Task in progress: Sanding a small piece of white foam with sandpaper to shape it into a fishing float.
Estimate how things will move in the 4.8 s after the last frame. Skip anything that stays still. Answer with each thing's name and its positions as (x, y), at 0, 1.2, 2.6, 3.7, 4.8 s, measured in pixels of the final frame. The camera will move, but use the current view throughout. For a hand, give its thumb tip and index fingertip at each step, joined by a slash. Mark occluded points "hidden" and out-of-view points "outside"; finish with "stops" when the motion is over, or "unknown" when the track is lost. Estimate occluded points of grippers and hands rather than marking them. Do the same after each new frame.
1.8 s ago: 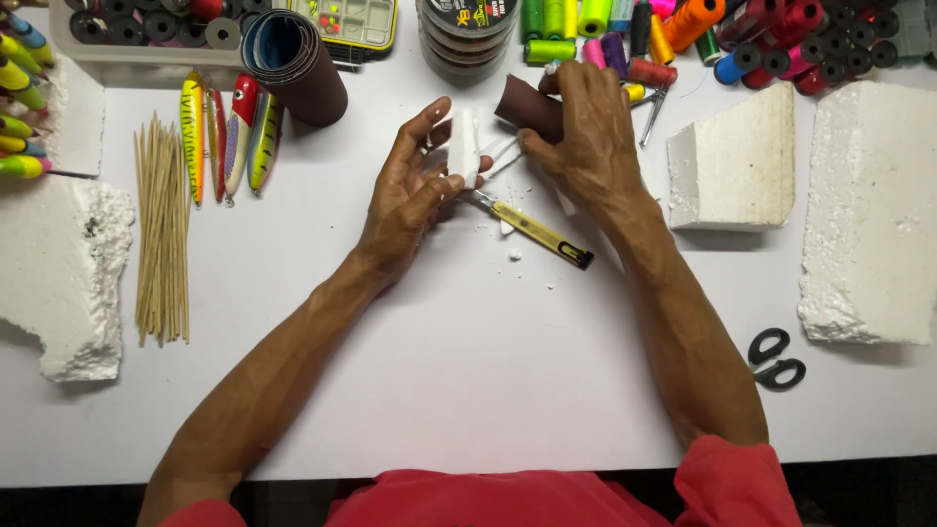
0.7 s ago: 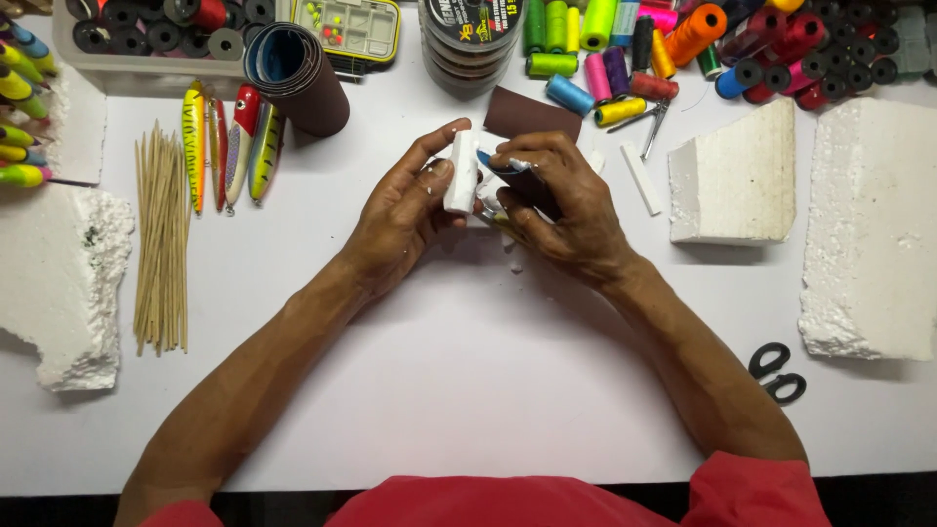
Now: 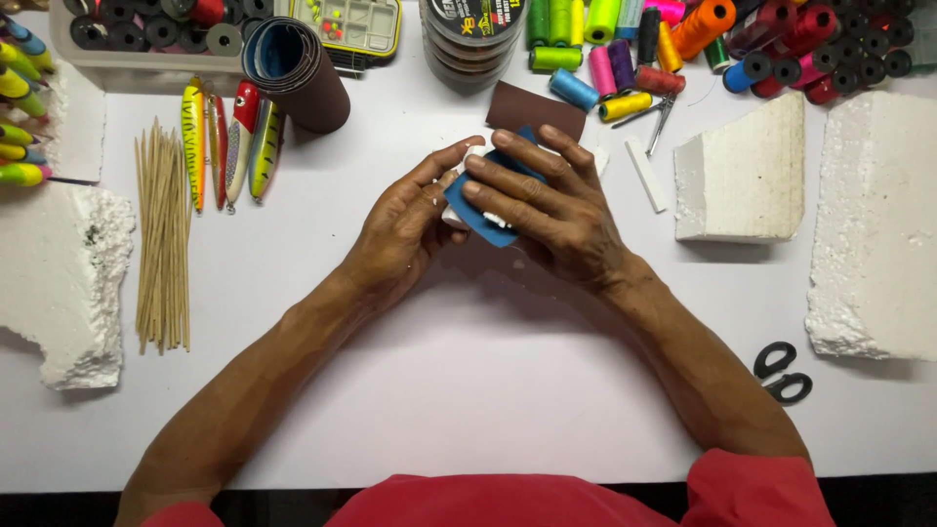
small white foam piece: (461, 184) (454, 219) (492, 169) (489, 186) (497, 178)
brown sandpaper piece with blue back: (495, 193) (486, 198) (471, 193) (462, 160) (467, 177)
left hand: (451, 178)/(474, 143) (453, 183)/(480, 153) (477, 190)/(479, 150) (468, 203)/(460, 137) (451, 202)/(460, 147)
right hand: (499, 227)/(463, 183) (500, 222)/(461, 181) (484, 210)/(506, 153) (492, 210)/(495, 163) (502, 198)/(510, 165)

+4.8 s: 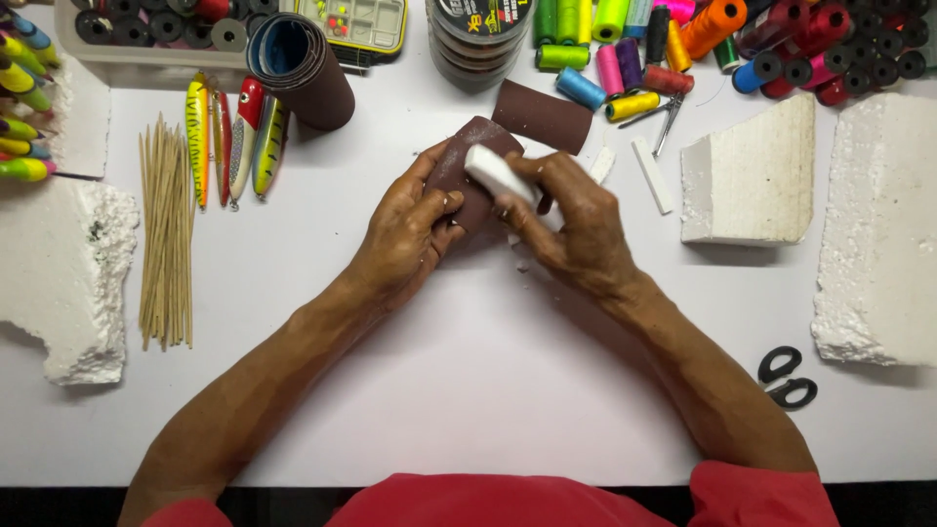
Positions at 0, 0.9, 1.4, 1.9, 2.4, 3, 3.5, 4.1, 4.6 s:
small white foam piece: (499, 177) (497, 173) (523, 140) (459, 188) (468, 205) (464, 198) (454, 222) (452, 223) (440, 232)
brown sandpaper piece with blue back: (468, 176) (468, 174) (462, 167) (492, 161) (515, 175) (516, 193) (480, 186) (483, 198) (473, 225)
left hand: (452, 201)/(462, 146) (454, 199)/(460, 138) (451, 194)/(433, 92) (435, 164)/(480, 158) (450, 180)/(497, 182) (451, 158)/(492, 147) (446, 174)/(490, 188) (453, 171)/(484, 201) (451, 161)/(494, 177)
right hand: (503, 198)/(512, 165) (500, 192)/(507, 156) (541, 154)/(526, 128) (538, 162)/(552, 145) (504, 197)/(505, 178) (509, 207)/(511, 167) (491, 207)/(466, 183) (499, 227)/(467, 190) (496, 256)/(451, 206)

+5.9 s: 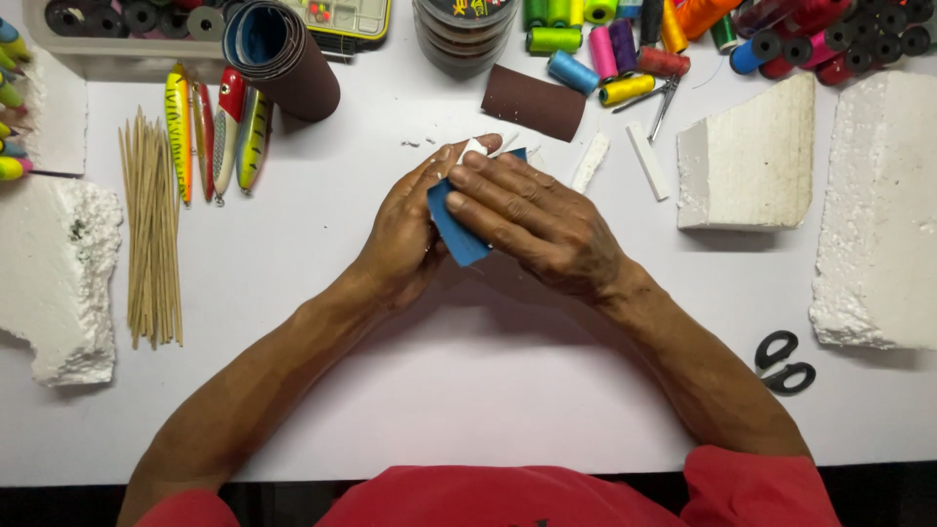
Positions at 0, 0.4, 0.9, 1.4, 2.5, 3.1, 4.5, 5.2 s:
small white foam piece: (470, 152) (477, 152) (458, 204) stops
brown sandpaper piece with blue back: (468, 217) (467, 217) (493, 168) (488, 182) (490, 188) (507, 159) (502, 171) (502, 172)
right hand: (478, 241)/(445, 197) (477, 239)/(444, 197) (487, 202)/(474, 150) (492, 233)/(470, 165) (501, 223)/(469, 170) (486, 202)/(486, 141) (492, 227)/(480, 153) (495, 216)/(482, 154)

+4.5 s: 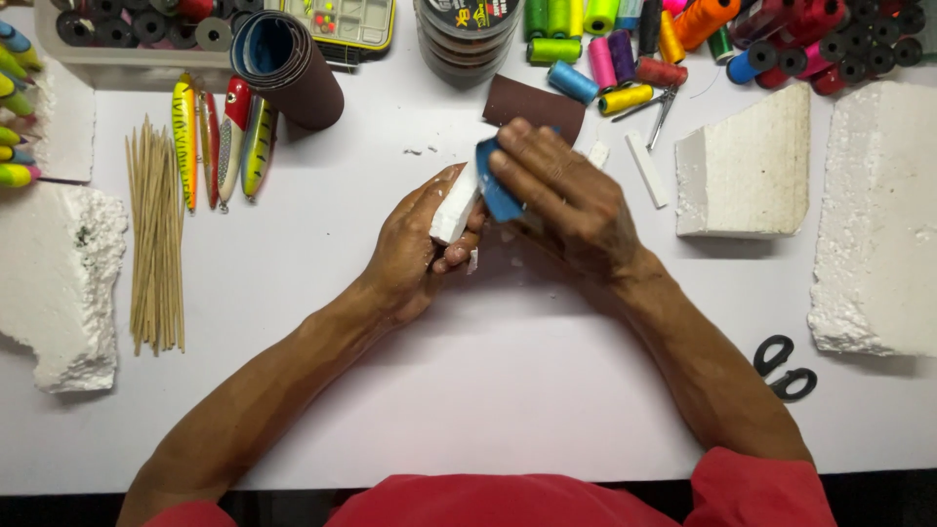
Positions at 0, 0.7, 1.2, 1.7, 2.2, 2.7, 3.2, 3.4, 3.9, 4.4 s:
small white foam piece: (455, 205) (457, 208) (443, 235) (459, 208) (439, 233) (460, 207) (445, 229) (457, 208) (451, 223) (457, 210)
brown sandpaper piece with blue back: (504, 177) (503, 178) (473, 221) (499, 170) (465, 218) (499, 163) (472, 213) (497, 176) (478, 204) (495, 183)
right hand: (494, 232)/(482, 159) (496, 221)/(485, 160) (484, 236)/(448, 202) (490, 209)/(482, 151) (482, 244)/(444, 198) (486, 199)/(483, 145) (480, 232)/(451, 195) (495, 226)/(481, 160) (483, 222)/(456, 188) (492, 234)/(477, 166)

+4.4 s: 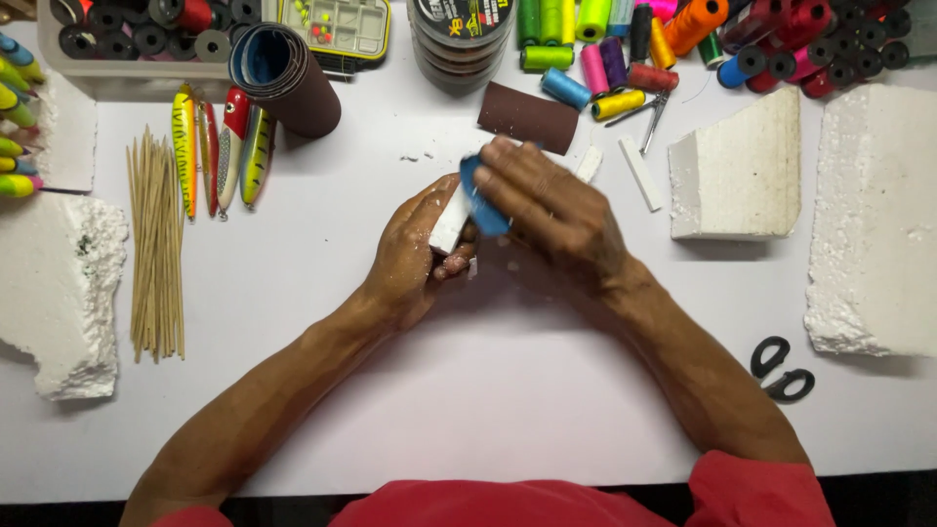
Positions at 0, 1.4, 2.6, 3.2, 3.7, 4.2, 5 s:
small white foam piece: (451, 218) (446, 203) (464, 212) (461, 168) (460, 212) (442, 235) (457, 216)
brown sandpaper piece with blue back: (488, 192) (492, 179) (495, 169) (466, 217) (499, 167) (472, 221) (489, 181)
left hand: (452, 183)/(485, 197) (436, 165)/(479, 166) (457, 176)/(490, 196) (447, 165)/(491, 171) (455, 176)/(494, 181) (449, 166)/(496, 168) (451, 181)/(486, 183)
right hand: (485, 241)/(469, 175) (488, 214)/(476, 164) (484, 210)/(478, 157) (483, 248)/(447, 201) (479, 214)/(482, 152) (479, 249)/(452, 203) (482, 222)/(470, 168)

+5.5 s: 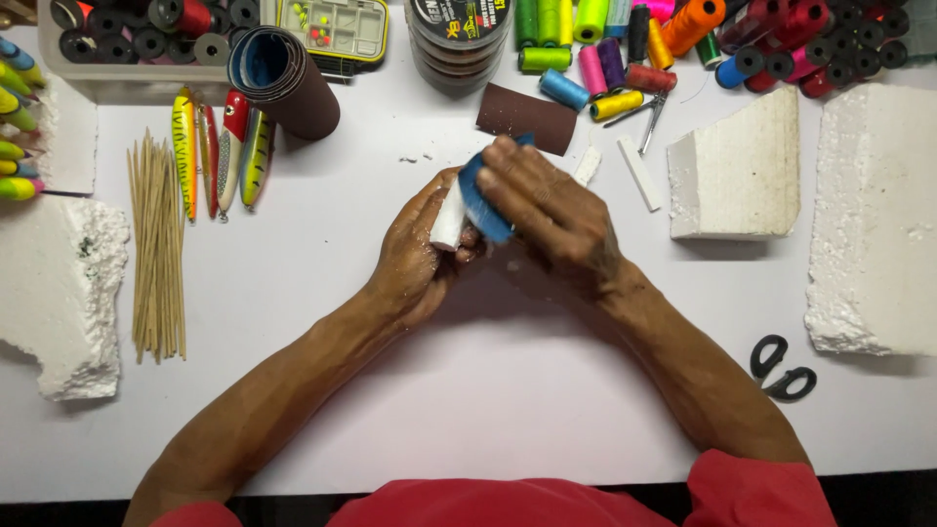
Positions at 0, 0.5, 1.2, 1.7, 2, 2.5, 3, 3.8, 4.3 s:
small white foam piece: (449, 215) (441, 234) (445, 237) (458, 217) (461, 219) (463, 221) (464, 223) (455, 210) (450, 232)
brown sandpaper piece with blue back: (489, 192) (471, 215) (469, 216) (496, 170) (494, 163) (462, 221) (489, 168) (490, 174) (470, 192)
left hand: (447, 185)/(481, 183) (442, 172)/(479, 178) (443, 173)/(475, 178) (445, 181)/(477, 186) (445, 182)/(477, 182) (435, 176)/(460, 184) (445, 191)/(476, 191) (443, 167)/(485, 167) (449, 188)/(483, 202)
right hand: (485, 239)/(469, 176) (490, 249)/(449, 199) (479, 255)/(454, 199) (482, 212)/(481, 155) (490, 202)/(474, 149) (491, 267)/(446, 206) (479, 213)/(475, 154) (480, 206)/(471, 160) (473, 220)/(453, 182)

